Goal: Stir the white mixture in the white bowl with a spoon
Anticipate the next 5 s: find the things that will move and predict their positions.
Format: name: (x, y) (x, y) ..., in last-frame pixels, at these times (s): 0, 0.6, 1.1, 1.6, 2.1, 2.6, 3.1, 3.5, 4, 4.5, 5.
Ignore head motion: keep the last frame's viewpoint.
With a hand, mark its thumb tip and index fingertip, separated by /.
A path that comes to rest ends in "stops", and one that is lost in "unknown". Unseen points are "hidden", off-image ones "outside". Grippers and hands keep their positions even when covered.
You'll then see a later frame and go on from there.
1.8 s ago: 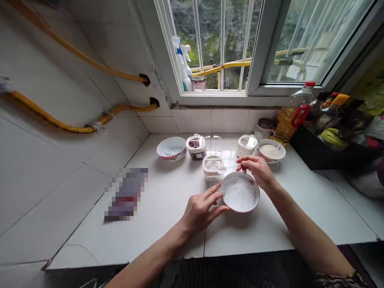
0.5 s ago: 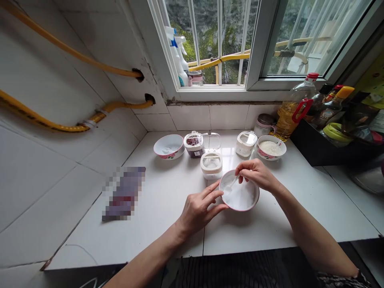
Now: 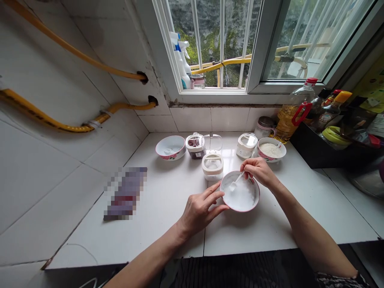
small white plastic spoon: (237, 180) (237, 179) (238, 179) (231, 185) (236, 179) (221, 160) (236, 178) (232, 184) (232, 184) (236, 178) (225, 158)
right hand: (245, 170)/(241, 173) (245, 169)/(241, 173) (246, 167)/(242, 171) (241, 176)/(234, 182) (245, 168)/(241, 171) (234, 162)/(227, 161) (246, 170)/(240, 174) (240, 176)/(236, 183) (241, 175)/(234, 180) (244, 168)/(241, 171) (239, 156)/(234, 156)

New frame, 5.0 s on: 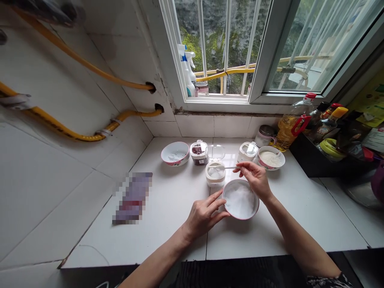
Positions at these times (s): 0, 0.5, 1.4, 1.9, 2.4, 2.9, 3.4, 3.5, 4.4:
small white plastic spoon: (227, 168) (238, 181) (240, 188) (241, 188) (241, 186) (238, 177) (224, 171) (226, 170) (237, 185)
right hand: (240, 167)/(236, 166) (248, 175)/(242, 177) (247, 178)/(243, 181) (247, 177)/(244, 181) (248, 175)/(245, 178) (246, 171)/(244, 172) (236, 174)/(228, 177) (240, 173)/(232, 174) (245, 177)/(241, 181)

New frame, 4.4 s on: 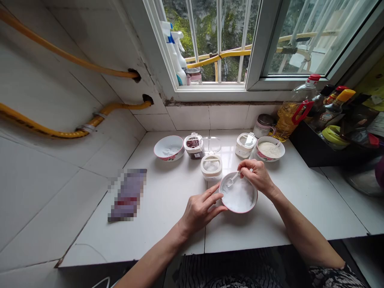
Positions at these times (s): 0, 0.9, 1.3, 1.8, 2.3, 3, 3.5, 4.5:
small white plastic spoon: (235, 178) (227, 161) (222, 162) (234, 179) (234, 179) (227, 161) (230, 169) (234, 181)
right hand: (243, 170)/(238, 174) (239, 159)/(236, 159) (236, 166)/(228, 165) (240, 174)/(235, 178) (243, 170)/(239, 173) (238, 160)/(234, 159) (242, 165)/(235, 166) (242, 170)/(238, 173)

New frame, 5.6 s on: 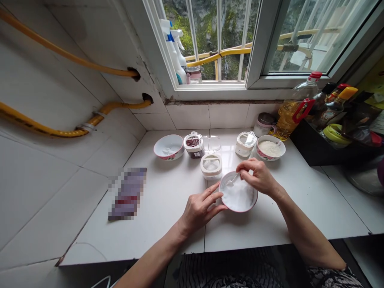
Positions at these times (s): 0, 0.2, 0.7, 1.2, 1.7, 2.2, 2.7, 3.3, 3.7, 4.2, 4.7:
small white plastic spoon: (235, 178) (229, 187) (232, 186) (234, 186) (237, 179) (233, 165) (224, 162) (229, 190) (233, 184) (236, 178) (223, 161)
right hand: (242, 171)/(236, 175) (237, 177)/(231, 184) (240, 177)/(234, 183) (242, 177)/(237, 182) (245, 169)/(241, 173) (242, 160)/(238, 162) (238, 163)/(232, 163) (237, 182)/(231, 189) (242, 176)/(236, 180) (245, 168)/(241, 171) (235, 163)/(228, 162)

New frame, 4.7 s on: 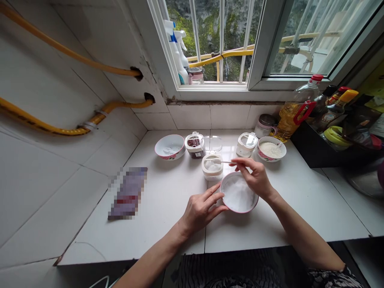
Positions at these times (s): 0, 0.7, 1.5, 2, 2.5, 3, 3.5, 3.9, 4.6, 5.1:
small white plastic spoon: (224, 162) (229, 185) (236, 178) (230, 185) (230, 185) (234, 180) (229, 160) (232, 167) (232, 182) (231, 186)
right hand: (236, 164)/(230, 162) (238, 177)/(231, 181) (241, 174)/(234, 177) (238, 178)/(231, 183) (238, 176)/(232, 181) (242, 171)/(238, 174) (242, 159)/(237, 158) (244, 164)/(239, 164) (238, 177)/(233, 182) (239, 178)/(234, 184)

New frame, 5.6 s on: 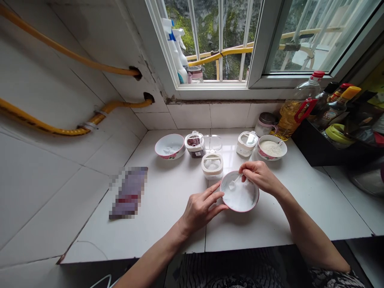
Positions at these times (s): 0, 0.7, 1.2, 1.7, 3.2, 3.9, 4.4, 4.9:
small white plastic spoon: (236, 180) (235, 182) (236, 180) (233, 187) (231, 192) (237, 176) (236, 171) (221, 162)
right hand: (245, 172)/(240, 177) (243, 174)/(239, 180) (245, 170)/(241, 174) (240, 177)/(236, 182) (236, 182)/(232, 188) (246, 166)/(242, 169) (244, 162)/(242, 164) (235, 167)/(226, 168)

